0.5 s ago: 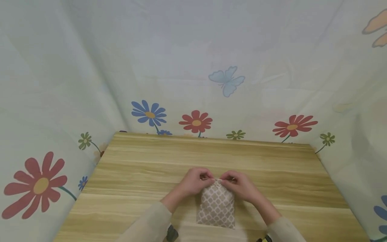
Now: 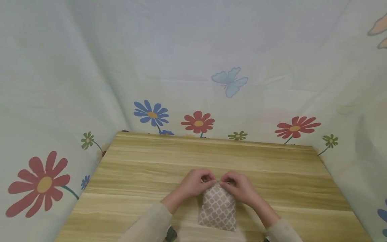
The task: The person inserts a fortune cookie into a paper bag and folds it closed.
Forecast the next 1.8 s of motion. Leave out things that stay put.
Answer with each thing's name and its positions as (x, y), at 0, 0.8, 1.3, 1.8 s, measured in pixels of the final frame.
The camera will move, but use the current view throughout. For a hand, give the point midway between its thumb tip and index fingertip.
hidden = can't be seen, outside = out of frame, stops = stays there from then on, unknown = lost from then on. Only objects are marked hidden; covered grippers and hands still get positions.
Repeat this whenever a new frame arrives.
beige patterned drawstring pouch: (218, 207) (213, 206) (214, 205) (214, 198)
left hand: (211, 181) (205, 178) (203, 180) (202, 176)
right hand: (216, 182) (225, 183) (225, 183) (224, 179)

